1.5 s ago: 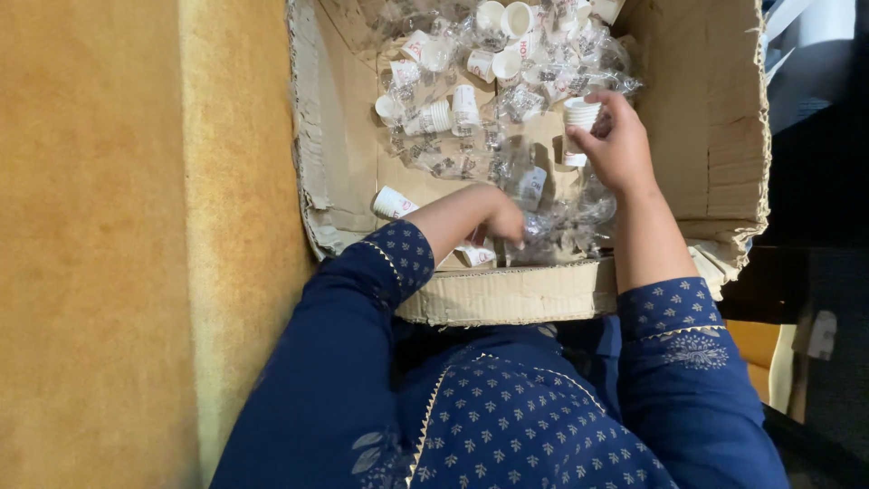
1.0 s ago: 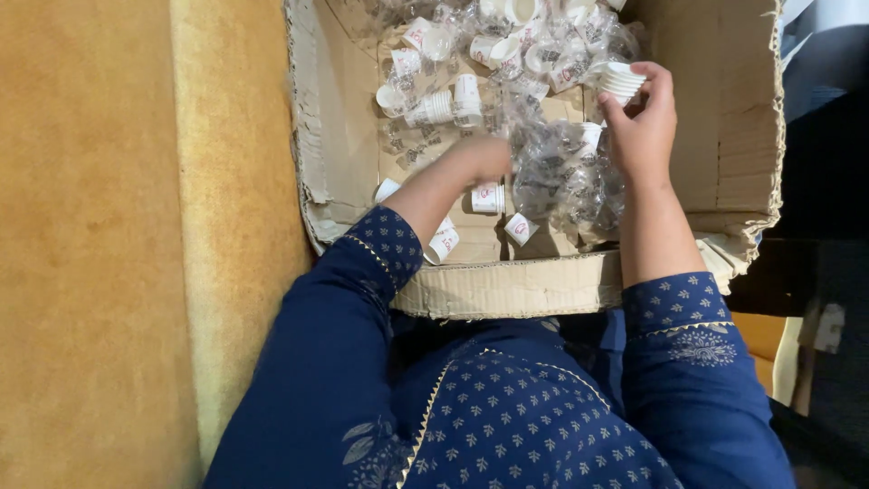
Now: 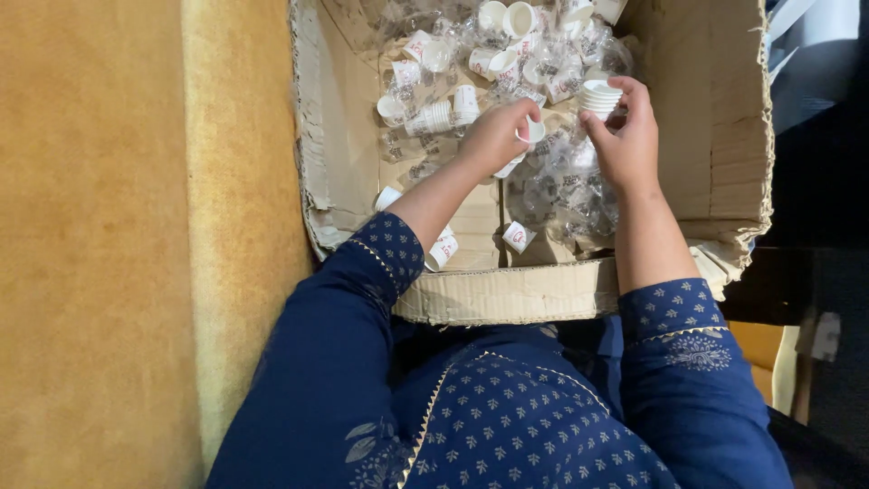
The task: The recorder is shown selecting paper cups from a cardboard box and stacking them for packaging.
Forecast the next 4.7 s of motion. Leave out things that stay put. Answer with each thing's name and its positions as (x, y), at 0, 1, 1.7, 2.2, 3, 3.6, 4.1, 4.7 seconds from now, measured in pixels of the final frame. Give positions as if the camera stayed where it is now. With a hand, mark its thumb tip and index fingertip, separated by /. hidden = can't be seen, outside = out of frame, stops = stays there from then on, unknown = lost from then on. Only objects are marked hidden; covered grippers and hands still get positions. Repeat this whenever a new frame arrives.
tall stack of white paper cups: (597, 106) (577, 121) (574, 124) (570, 112) (565, 117) (529, 151) (545, 144) (547, 155)
white paper cup with red print: (443, 247) hidden (527, 99) (553, 134) hidden hidden hidden hidden
white paper cup with red print: (435, 199) (435, 199) (435, 199) (427, 203) (416, 210) (489, 130) (521, 112) hidden
left hand: (526, 151)/(534, 125) (484, 249)/(501, 216) (533, 119)/(532, 104) (547, 119)/(542, 105) (441, 164)/(432, 146) (491, 115)/(483, 93) (519, 105)/(528, 105) (531, 129)/(544, 125)
right hand: (583, 115)/(614, 82) (561, 137)/(586, 105) (560, 146)/(588, 100) (557, 137)/(585, 92) (543, 123)/(568, 104) (526, 173)/(529, 126) (538, 166)/(546, 115) (539, 149)/(551, 102)

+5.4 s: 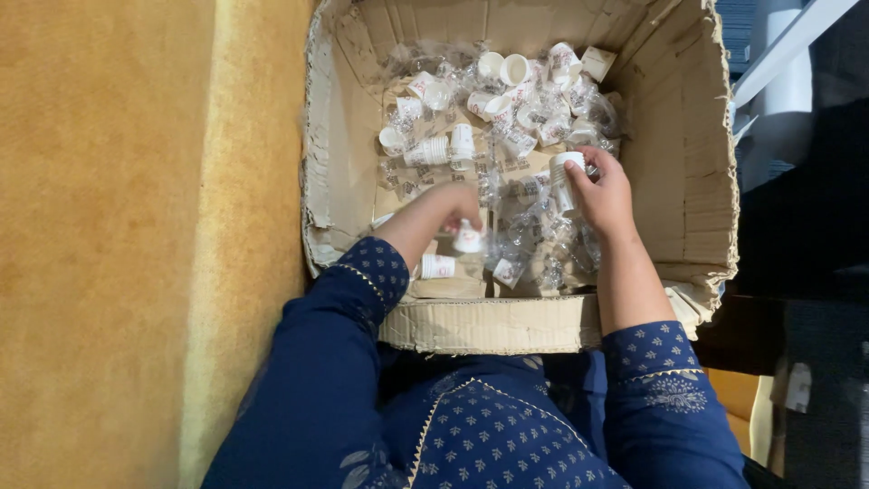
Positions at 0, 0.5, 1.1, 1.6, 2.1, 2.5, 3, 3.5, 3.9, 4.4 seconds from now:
tall stack of white paper cups: (566, 179) (579, 168) (577, 160) (587, 163) (584, 164) (534, 189) (528, 186) (518, 158) (524, 148) (524, 138)
white paper cup with red print: (468, 238) (519, 156) hidden hidden hidden hidden hidden hidden hidden hidden
white paper cup with red print: (437, 266) (437, 266) (437, 266) (462, 278) (518, 182) (532, 166) (533, 150) hidden hidden hidden
left hand: (477, 228)/(468, 222) (510, 164)/(515, 129) (557, 210)/(549, 134) (476, 269)/(469, 245) (496, 205)/(508, 176) (514, 175)/(528, 149) (534, 186)/(537, 128) (532, 165)/(519, 144) (539, 167)/(523, 137) (541, 160)/(525, 127)
right hand: (567, 165)/(575, 153) (590, 155)/(595, 149) (565, 181)/(598, 137) (572, 175)/(604, 145) (565, 186)/(613, 138) (537, 224)/(538, 169) (528, 220)/(539, 156) (533, 198)/(540, 144) (556, 179)/(584, 130) (591, 173)/(619, 135)

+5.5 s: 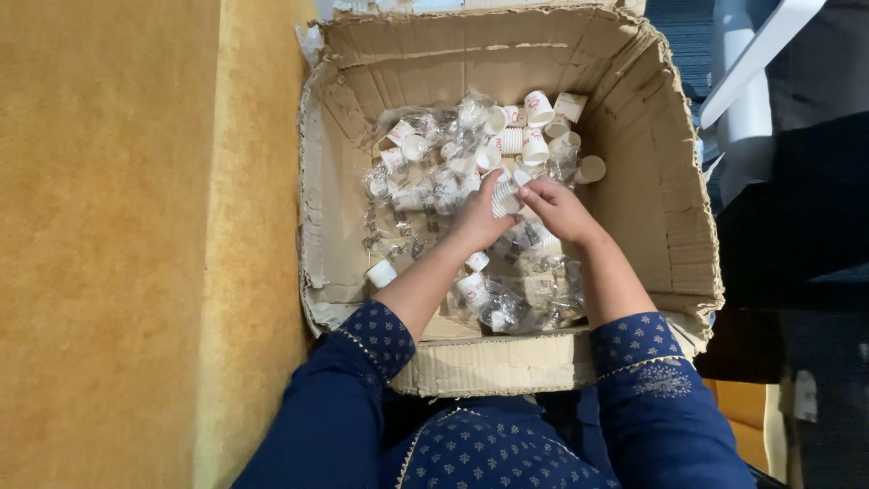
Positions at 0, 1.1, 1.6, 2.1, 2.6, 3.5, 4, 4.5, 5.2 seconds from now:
tall stack of white paper cups: (501, 196) (505, 196) (504, 198) (512, 204) (521, 218) (495, 216) (510, 207) (515, 218) (498, 214)
white paper cup with red print: (589, 170) (589, 170) (589, 170) (589, 170) (589, 170) (589, 170) (589, 170) (589, 170) (568, 152)
left hand: (517, 216)/(496, 173) (511, 219)/(498, 181) (517, 214)/(500, 187) (525, 221)/(508, 188) (533, 239)/(524, 209) (509, 188)/(498, 189) (524, 198)/(513, 196) (528, 218)/(517, 214) (513, 206)/(499, 205)
right hand: (522, 193)/(522, 197) (577, 163)/(582, 158) (535, 187)/(538, 180) (556, 241)/(558, 237) (571, 218)/(571, 216) (514, 192)/(513, 196) (570, 186)/(571, 176) (572, 190)/(571, 179) (562, 169)/(565, 162)

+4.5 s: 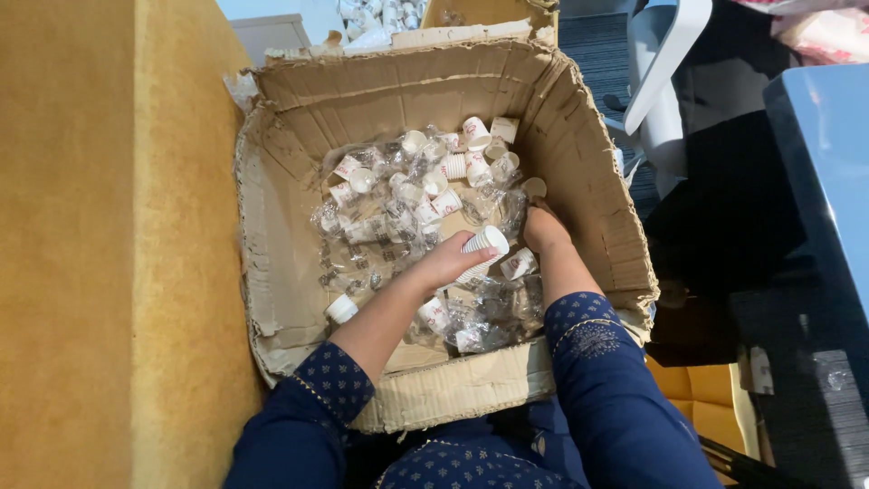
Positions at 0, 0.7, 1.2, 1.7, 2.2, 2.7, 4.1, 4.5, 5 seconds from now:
tall stack of white paper cups: (481, 251) (464, 247) (465, 244) (507, 226) (560, 218) (513, 246) (506, 253) (508, 255) (517, 256)
white paper cup with red print: (534, 189) (519, 188) (477, 221) hidden hidden hidden hidden hidden hidden
left hand: (493, 252)/(482, 245) (478, 239)/(464, 237) (469, 231)/(467, 231) (468, 225)/(475, 225) (464, 192)/(462, 185) (467, 175)/(453, 153) (502, 221)/(492, 216) (501, 193)/(498, 196) (465, 166)/(469, 150)
right hand: (533, 213)/(531, 201) (521, 199)/(523, 191) (487, 228)/(485, 217) (498, 239)/(535, 191) (548, 228)/(603, 192) (512, 267)/(518, 202) (511, 288)/(516, 208) (510, 283)/(518, 209) (514, 282)/(527, 207)

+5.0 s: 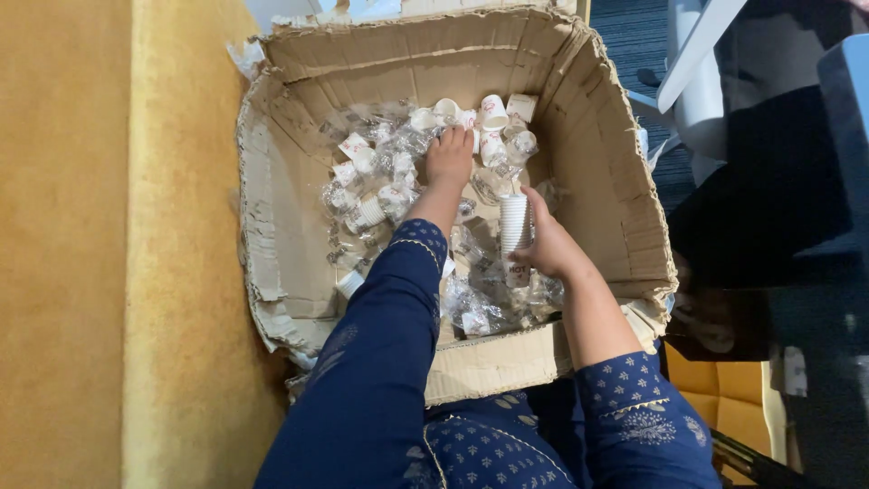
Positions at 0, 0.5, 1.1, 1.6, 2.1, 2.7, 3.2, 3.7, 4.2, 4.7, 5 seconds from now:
tall stack of white paper cups: (515, 235) (514, 234) (492, 248) (491, 247) (492, 248) (514, 233) (513, 228) (515, 232) (522, 227) (493, 238) (494, 244)
short stack of white paper cups: (468, 140) (474, 158) (469, 180) (481, 203) hidden hidden hidden hidden hidden hidden hidden
white paper cup with red print: hidden hidden hidden (460, 184) (460, 184) (460, 184) (465, 196) (470, 206) (473, 189) (489, 177) hidden
left hand: (466, 148)/(470, 132) (462, 162)/(473, 140) (471, 185)/(467, 152) (488, 197)/(493, 170) (482, 221)/(471, 222) (462, 211)/(470, 193) (468, 212)/(479, 190) (476, 216)/(466, 195) (484, 194)/(458, 171) (498, 176)/(491, 177) (508, 194)/(500, 200)
right hand: (511, 261)/(525, 186) (510, 257)/(527, 184) (498, 272)/(499, 192) (497, 273)/(509, 188) (501, 281)/(502, 194) (510, 263)/(523, 185) (510, 262)/(522, 183) (513, 262)/(525, 184) (514, 256)/(534, 179) (498, 268)/(510, 181) (496, 271)/(510, 183)

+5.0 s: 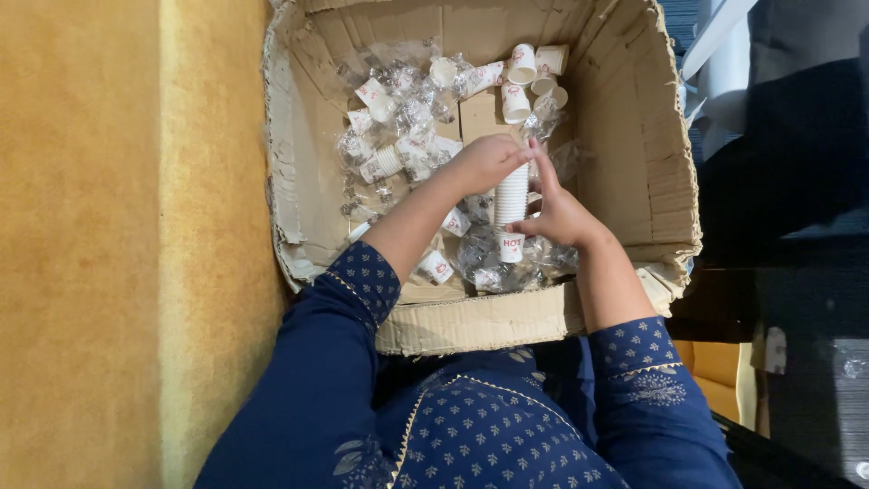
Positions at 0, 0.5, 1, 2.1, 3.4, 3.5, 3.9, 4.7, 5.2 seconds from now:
tall stack of white paper cups: (512, 204) (571, 154) (626, 136) (624, 135) (607, 134) (609, 135) (594, 132) (535, 147) (555, 166)
left hand: (532, 152)/(522, 159) (449, 157)/(443, 134) (516, 146)/(504, 121) (551, 166)/(560, 108) (569, 170)/(562, 86) (567, 182)/(569, 88) (568, 176)/(571, 90) (569, 198)/(618, 160) (536, 191)/(555, 149)
right hand: (512, 232)/(535, 140) (550, 187)/(619, 114) (587, 160)/(701, 136) (574, 159)/(692, 156) (574, 160)/(659, 139) (582, 159)/(669, 138) (586, 157)/(640, 127) (564, 168)/(576, 149) (588, 157)/(585, 155)

